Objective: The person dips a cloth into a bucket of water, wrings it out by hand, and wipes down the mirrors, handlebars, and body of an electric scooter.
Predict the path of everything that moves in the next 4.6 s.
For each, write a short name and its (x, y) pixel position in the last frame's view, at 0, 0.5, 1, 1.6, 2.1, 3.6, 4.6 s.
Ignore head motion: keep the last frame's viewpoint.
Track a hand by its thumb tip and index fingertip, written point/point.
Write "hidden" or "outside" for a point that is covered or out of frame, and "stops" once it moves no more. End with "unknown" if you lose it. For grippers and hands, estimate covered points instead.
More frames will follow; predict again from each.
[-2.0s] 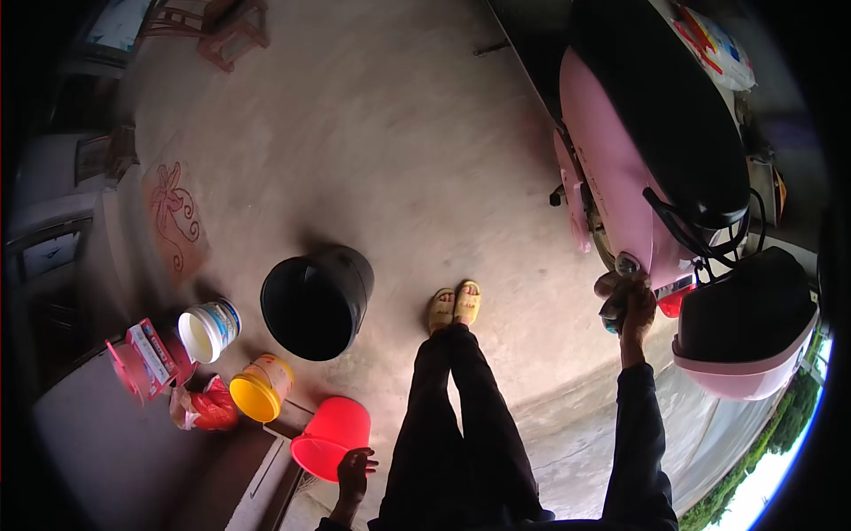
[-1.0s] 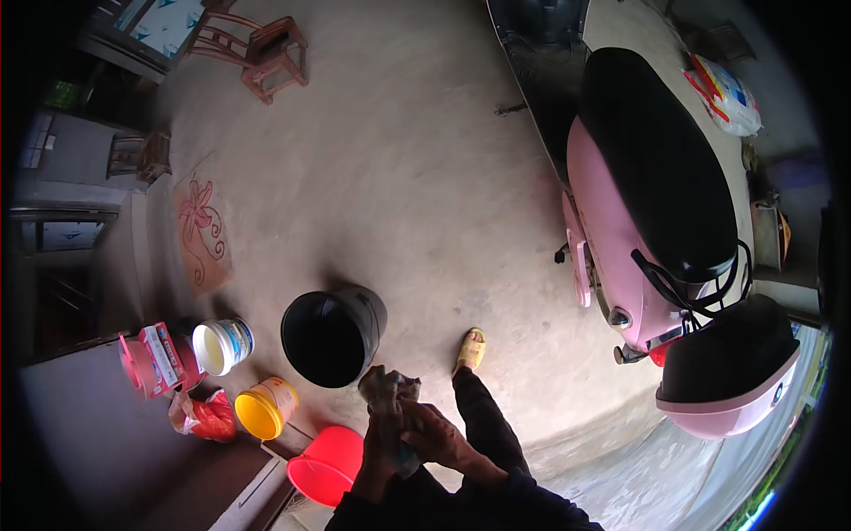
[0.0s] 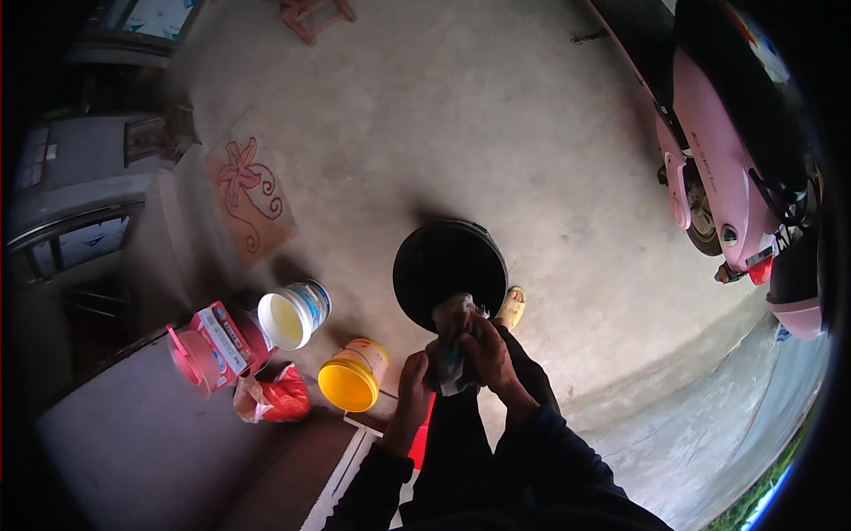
striped cloth: (453, 339) (447, 277) hidden hidden (510, 307) (620, 492) (590, 512)
black bucket: (449, 275) (449, 275) (449, 275) (465, 285) (522, 325) (524, 311) (524, 311)
left hand: (419, 355)/(431, 347) (430, 299)/(425, 299) (429, 291)/(424, 284) (430, 252)/(433, 236) (560, 309)/(571, 313) (633, 493)/(632, 491) (577, 517)/(591, 517)
right hand: (461, 339)/(470, 314) (441, 297)/(451, 278) (467, 299)/(474, 293) (489, 316)/(496, 314) (516, 308)/(529, 294) (599, 498)/(601, 497) (585, 520)/(599, 506)

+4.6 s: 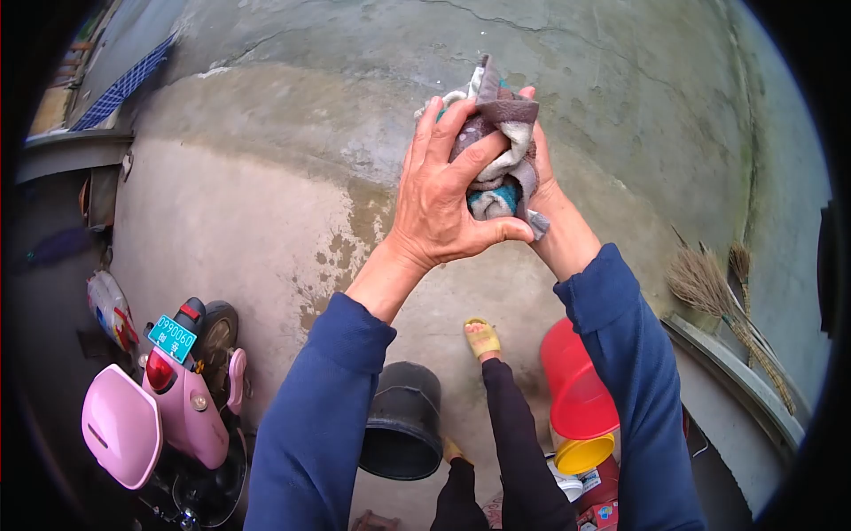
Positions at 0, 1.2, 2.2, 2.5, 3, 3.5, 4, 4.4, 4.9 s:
striped cloth: (495, 146) (544, 158) (559, 81) (446, 200) (355, 495) (372, 450) (403, 412) (391, 438) (395, 447)
left hand: (535, 232)/(505, 132) (546, 254)/(571, 188) (563, 65)/(550, 63) (378, 183)/(430, 176) (342, 512)/(338, 501) (382, 466)/(377, 465) (428, 398)/(428, 391) (394, 467)/(396, 465) (364, 474)/(351, 461)
right hand: (542, 84)/(466, 102) (593, 118)/(523, 107) (532, 54)/(504, 57) (472, 119)/(454, 122) (363, 485)/(357, 468) (410, 482)/(405, 474) (426, 479)/(419, 469) (419, 470)/(415, 447) (409, 467)/(412, 458)

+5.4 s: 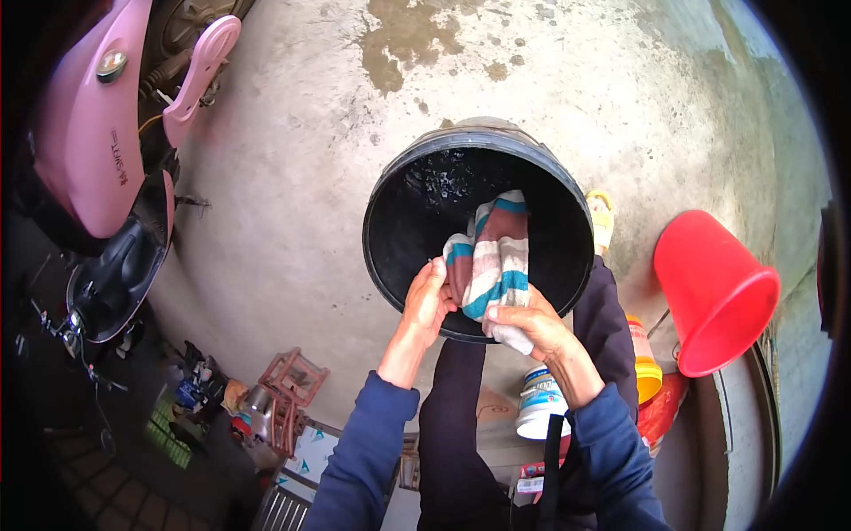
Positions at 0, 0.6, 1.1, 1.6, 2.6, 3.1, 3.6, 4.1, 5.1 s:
striped cloth: (489, 265) (486, 184) (472, 194) (486, 311) (462, 233) (486, 193) (436, 290) (439, 383) (459, 381)
left hand: (434, 255)/(457, 261) (469, 179)/(452, 188) (491, 225)/(487, 220) (492, 423)/(493, 402) (470, 292)/(470, 284) (468, 348)/(457, 318) (384, 287)/(460, 265) (398, 230)/(426, 242) (459, 441)/(428, 378)
right hand: (490, 309)/(485, 291) (519, 305)/(519, 272) (522, 295)/(524, 269) (490, 301)/(497, 275) (505, 236)/(521, 228) (508, 198)/(520, 182) (449, 335)/(456, 317) (457, 490)/(463, 439) (470, 398)/(469, 351)

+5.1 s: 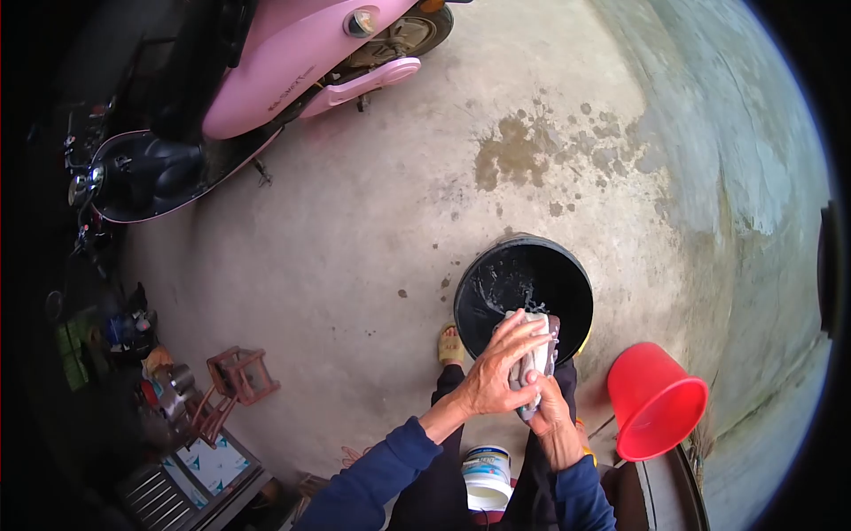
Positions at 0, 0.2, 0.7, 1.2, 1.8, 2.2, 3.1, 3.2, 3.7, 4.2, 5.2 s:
striped cloth: (535, 356) (524, 378) (528, 365) (533, 340) (524, 413) (532, 436) (559, 425) (562, 422) (568, 409) (396, 341) (56, 170)
left hand: (534, 385)/(547, 332) (486, 351)/(503, 296) (542, 330)/(539, 321) (545, 312)/(533, 305) (494, 373)/(565, 345) (558, 429)/(556, 416) (579, 409)/(572, 402) (581, 399)/(568, 393) (574, 376)/(562, 374) (353, 258)/(378, 245) (47, 174)/(60, 180)
right hand: (531, 373)/(523, 356) (545, 410)/(505, 382) (516, 395)/(507, 363) (506, 360)/(521, 329) (545, 455)/(479, 419) (515, 483)/(507, 437) (517, 453)/(550, 410) (519, 447)/(556, 408) (531, 447)/(582, 394) (395, 426)/(453, 327) (49, 178)/(68, 145)

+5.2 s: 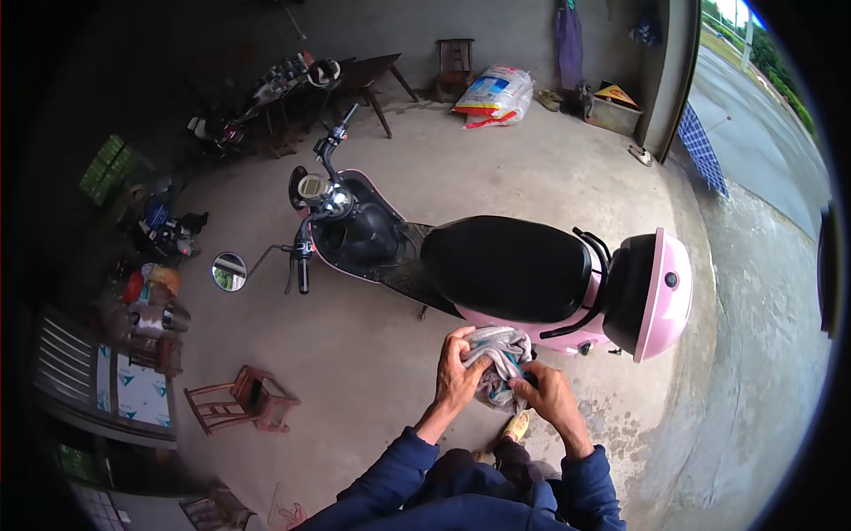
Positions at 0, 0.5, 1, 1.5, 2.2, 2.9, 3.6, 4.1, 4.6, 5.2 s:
striped cloth: (499, 362) (467, 272) (468, 346) (390, 332) (374, 300) (233, 275) (243, 272) (250, 259) (240, 263) (241, 277)
left hand: (493, 357)/(471, 344) (426, 246)/(399, 226) (438, 340)/(460, 346) (359, 342)/(368, 331) (394, 294)/(385, 275) (197, 299)/(227, 281) (202, 294)/(228, 272) stops
right hand: (511, 383)/(524, 371) (516, 276)/(513, 270) (501, 281)/(507, 253) (448, 327)/(446, 315) (370, 287)/(363, 294) (230, 267)/(237, 261) (230, 274)/(235, 267) (237, 256)/(242, 248) (234, 262)/(238, 252) (236, 280)/(237, 268)

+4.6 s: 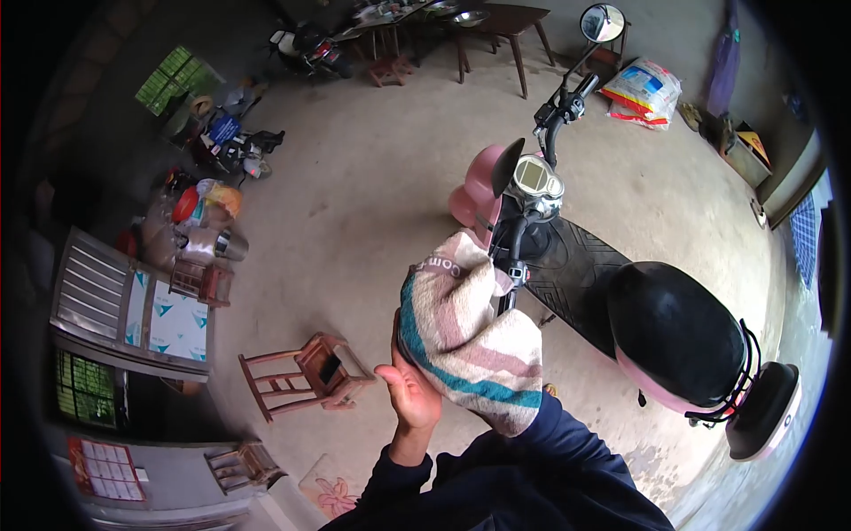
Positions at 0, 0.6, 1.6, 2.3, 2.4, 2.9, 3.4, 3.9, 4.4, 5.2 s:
striped cloth: (472, 335) (471, 361) (476, 333) (471, 336) (480, 326) (467, 353) (488, 350) (485, 329) (475, 375) (523, 320)
right hand: (457, 329)/(464, 308) (456, 362)/(458, 339) (467, 314)/(463, 289) (455, 324)/(455, 300) (458, 310)/(459, 284) (466, 349)/(463, 319) (466, 339)/(461, 304) (462, 309)/(456, 268) (460, 365)/(454, 333) (489, 296)/(490, 280)

